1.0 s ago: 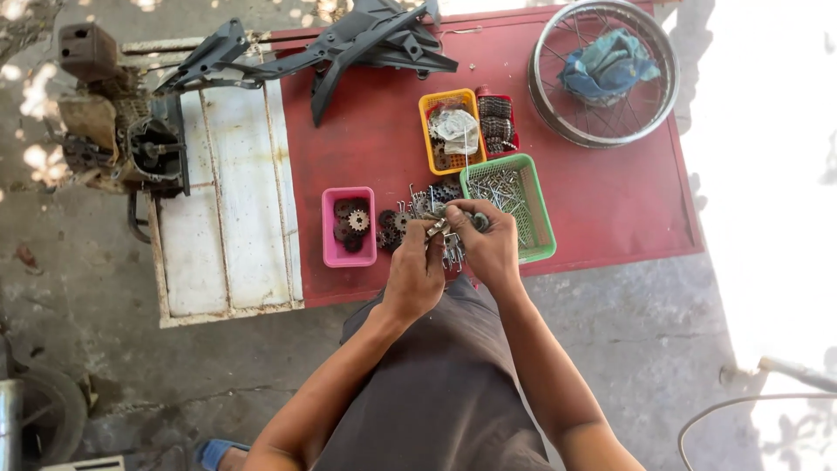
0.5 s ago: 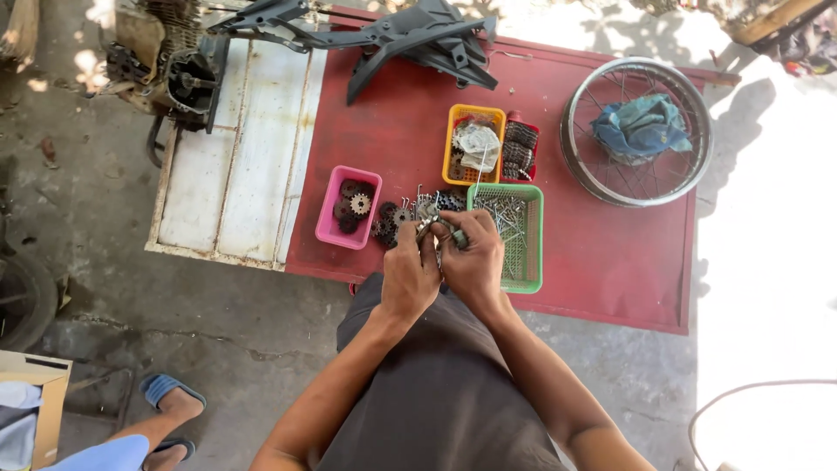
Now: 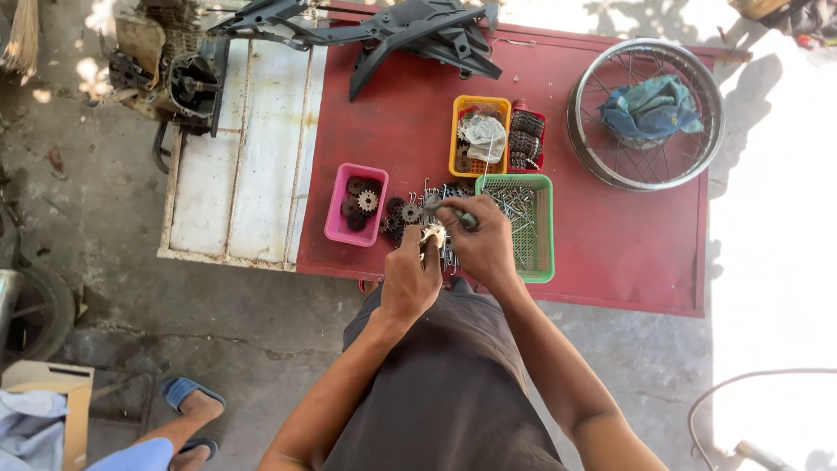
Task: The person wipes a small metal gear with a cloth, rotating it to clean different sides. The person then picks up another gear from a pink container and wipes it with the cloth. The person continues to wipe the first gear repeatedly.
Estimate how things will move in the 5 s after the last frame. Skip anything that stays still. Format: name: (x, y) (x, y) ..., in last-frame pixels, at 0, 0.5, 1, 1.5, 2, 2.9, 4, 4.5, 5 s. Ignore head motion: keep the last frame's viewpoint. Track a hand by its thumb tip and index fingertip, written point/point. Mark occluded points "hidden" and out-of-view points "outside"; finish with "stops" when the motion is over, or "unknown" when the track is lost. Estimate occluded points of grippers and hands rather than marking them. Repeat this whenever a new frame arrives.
small shiny metal gear: (433, 237) (390, 226) (386, 238) (422, 224) (463, 239) (401, 224) (408, 229) (441, 230) (431, 223)
small grey-green cloth: (459, 216) (416, 234) (429, 239) (453, 235) (496, 241) (442, 231) (452, 226) (478, 233) (468, 231)
left hand: (434, 241)/(433, 234) (393, 237)/(394, 231) (397, 244)/(390, 242) (432, 233)/(428, 229) (473, 245)/(463, 247) (417, 226)/(414, 224) (421, 234)/(415, 232) (450, 234)/(450, 231) (441, 229)/(436, 227)
right hand: (440, 209)/(442, 203) (396, 224)/(402, 216) (405, 220)/(413, 216) (431, 223)/(439, 214) (474, 232)/(482, 233) (420, 217)/(420, 206) (426, 213)/(426, 206) (451, 232)/(455, 213) (446, 221)/(452, 217)

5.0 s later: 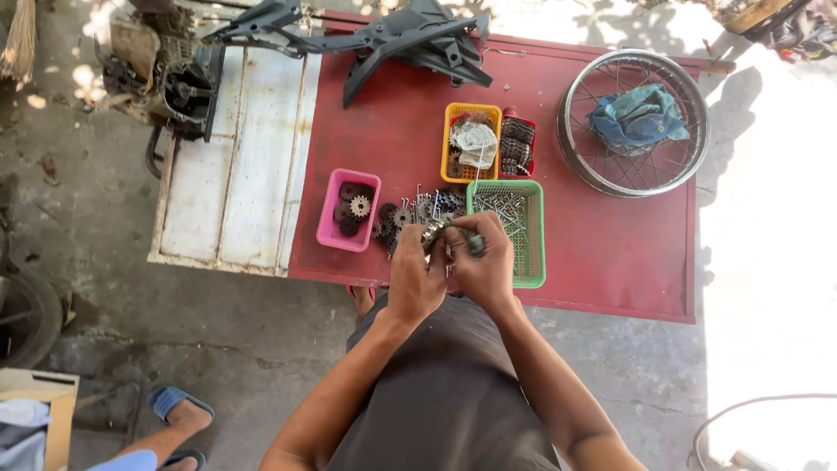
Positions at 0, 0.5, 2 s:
small shiny metal gear: (433, 232) (394, 241) (416, 240)
small grey-green cloth: (469, 239) (444, 231) (455, 237)
left hand: (443, 238)/(439, 235) (405, 241)/(396, 242) (431, 240)/(424, 246)
right hand: (448, 229)/(453, 226) (417, 217)/(426, 212) (428, 230)/(436, 227)

